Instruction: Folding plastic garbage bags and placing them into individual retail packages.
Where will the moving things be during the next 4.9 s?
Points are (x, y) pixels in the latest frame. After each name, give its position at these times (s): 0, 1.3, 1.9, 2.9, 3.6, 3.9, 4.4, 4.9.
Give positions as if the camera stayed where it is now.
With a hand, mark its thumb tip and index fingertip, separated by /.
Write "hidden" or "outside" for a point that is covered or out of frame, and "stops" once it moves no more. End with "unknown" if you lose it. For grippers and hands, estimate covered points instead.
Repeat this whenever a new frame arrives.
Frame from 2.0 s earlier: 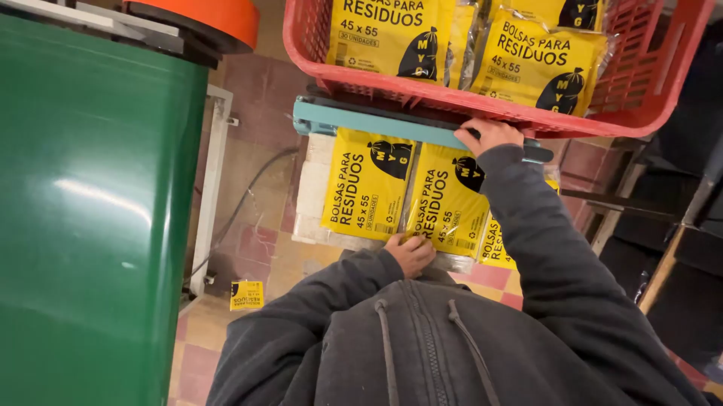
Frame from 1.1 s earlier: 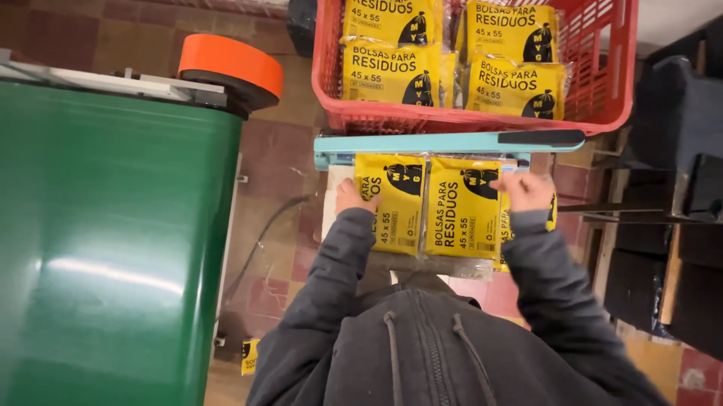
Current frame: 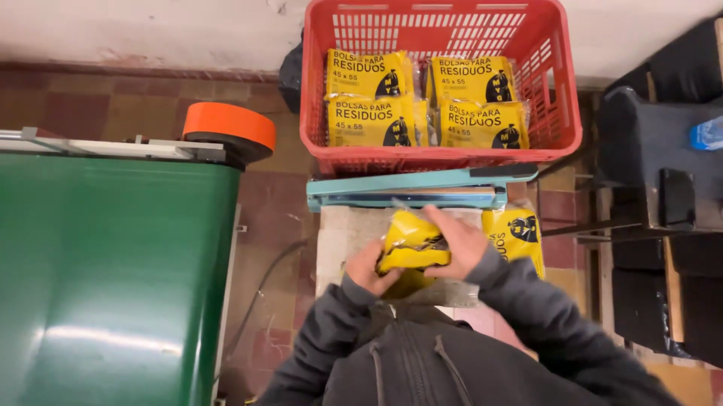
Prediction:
left hand: (400, 270)/(391, 243) outside outside outside outside outside unknown
right hand: (425, 265)/(442, 204) outside outside outside outside outside outside outside

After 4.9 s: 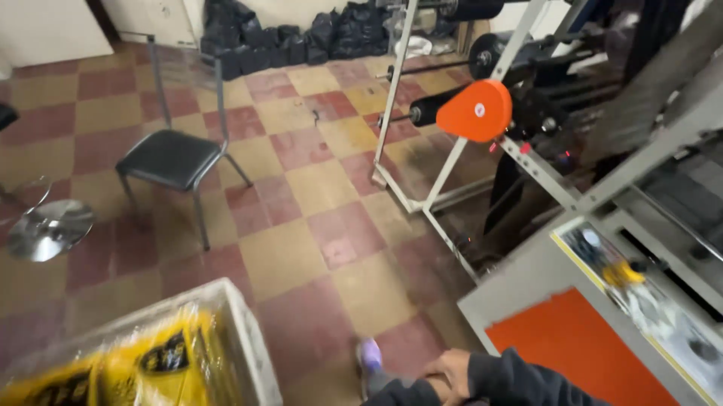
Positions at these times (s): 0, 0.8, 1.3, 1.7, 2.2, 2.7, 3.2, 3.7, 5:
left hand: outside (342, 100)/(338, 104) (355, 123)/(364, 119) (437, 290)/(422, 288) outside unknown
right hand: outside/(425, 378) (356, 93)/(333, 97) (378, 123)/(367, 113) (438, 295)/(430, 286) outside outside unknown

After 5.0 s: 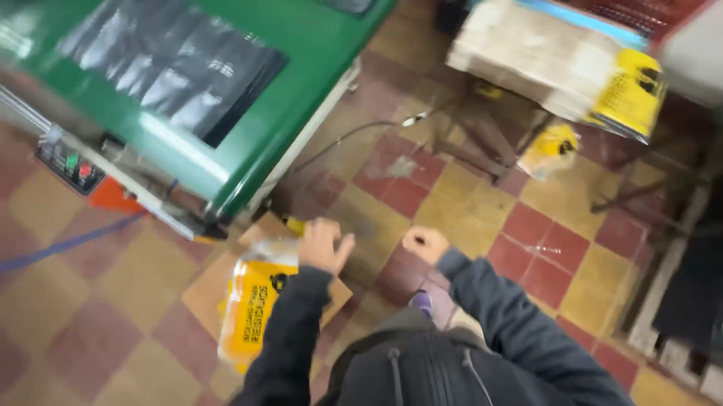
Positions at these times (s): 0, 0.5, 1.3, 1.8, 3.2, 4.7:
stack of black garbage bags: (172, 65) (180, 59) (231, 38) (243, 63) (243, 46) (260, 50)
stack of black garbage bags: (348, 6) (348, 6) (348, 6) (348, 6) (348, 6) (327, 5)
left hand: (352, 238)/(338, 233) (264, 108)/(231, 91) (223, 87)/(215, 77) (184, 83)/(187, 91) (246, 103)/(239, 102) outside
right hand: (405, 240)/(405, 239) (304, 60)/(305, 61) (314, 8)/(322, 19) (215, 2)/outside (257, 79)/(234, 59) outside

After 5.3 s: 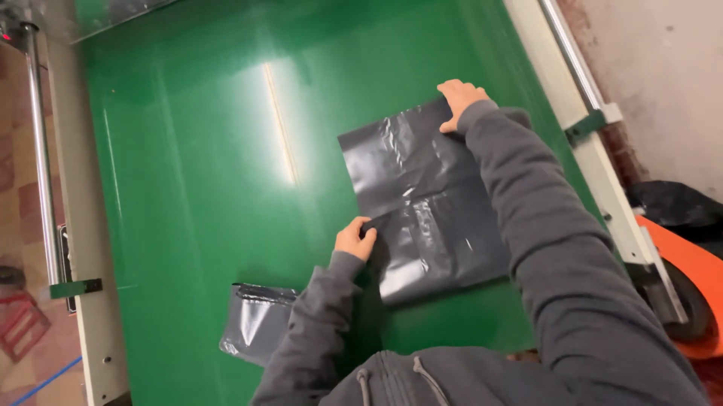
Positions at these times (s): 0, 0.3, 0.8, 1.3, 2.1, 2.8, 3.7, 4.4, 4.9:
stack of black garbage bags: (427, 201) (434, 212) (444, 230) (451, 231) (496, 244) (503, 219) (492, 301) (412, 312) (412, 301)
yellow printed retail sleeve: hidden hidden hidden hidden hidden outside (364, 234) (372, 232) (368, 242)
left hand: (373, 229)/(370, 222) (373, 221)/(365, 220) (359, 222)/(353, 221) (421, 327)/(418, 317) (415, 291)/(418, 278) outside (385, 291)/(383, 288) (410, 302)/(410, 283) (349, 315)/(336, 315)
right hand: (440, 124)/(441, 83) (442, 128)/(441, 109) (495, 270)/(479, 250) (430, 325)/(424, 292) (471, 283)/(473, 241) (445, 284)/(454, 276) (493, 350)/(488, 327) (416, 341)/(420, 314) (420, 283)/(420, 282)

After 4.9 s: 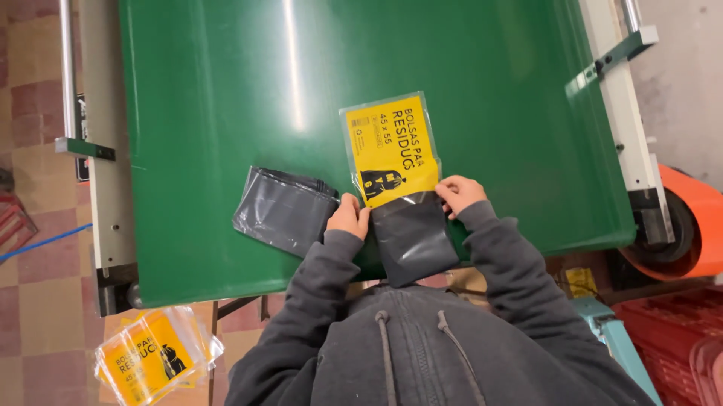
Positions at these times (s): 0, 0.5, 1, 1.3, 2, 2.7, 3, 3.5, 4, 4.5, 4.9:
stack of black garbage bags: (285, 211) (285, 211) (296, 215) (317, 198) (338, 197) (351, 218) (372, 243) (368, 232) (332, 254) (326, 239) (341, 278)
stack of black garbage bags: (413, 235) (428, 273) hidden hidden hidden hidden hidden hidden hidden hidden hidden
yellow printed retail sleeve: (391, 150) (429, 210) (432, 145) (418, 166) stops
yellow printed retail sleeve: hidden hidden hidden hidden (116, 375) (112, 351) (140, 234) (255, 152) (265, 156) (279, 159) (319, 223)
left hand: (368, 208)/(355, 207) (384, 261)/(377, 257) (286, 195)/(271, 191) (264, 185)/(250, 183) (165, 338)/(168, 340) (124, 346)/(129, 341) (197, 241)/(195, 241) (297, 191)/(294, 187) (301, 198)/(302, 189) (255, 212)/(248, 210) (277, 273)/(271, 272)
right hand: (439, 187)/(438, 189) (467, 260)/(469, 268) (509, 144)/(508, 166) (371, 192)/(377, 180) (311, 200)/(317, 177) (328, 223)/(329, 209) (358, 241)/(357, 222) (369, 230)/(373, 213) (314, 230)/(321, 208) (325, 197)/(328, 200) (362, 275)/(363, 285)

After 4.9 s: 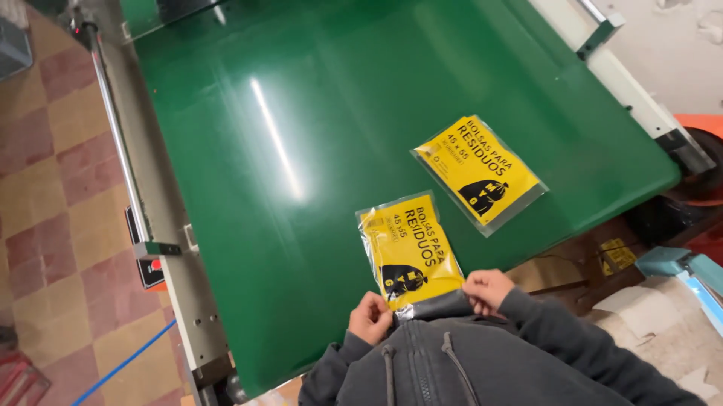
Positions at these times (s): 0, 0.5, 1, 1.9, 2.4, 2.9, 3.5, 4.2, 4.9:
yellow printed retail sleeve: (478, 174) (478, 174) (478, 174) (606, 171) outside outside outside outside outside
yellow printed retail sleeve: (409, 250) (479, 119) (475, 161) (624, 161) (713, 400) (646, 377) (679, 356) (680, 349) outside
left hand: (389, 309)/(383, 310) (436, 162)/(429, 159) (519, 163)/(493, 134) (607, 219)/(618, 151) (716, 382)/outside (646, 327)/(644, 330) (692, 301)/(677, 298) (689, 294)/(677, 287) outside
right hand: (465, 286)/(471, 295) (532, 115)/(534, 127) (531, 175)/(536, 177) (661, 209)/(672, 201) outside outside outside outside outside

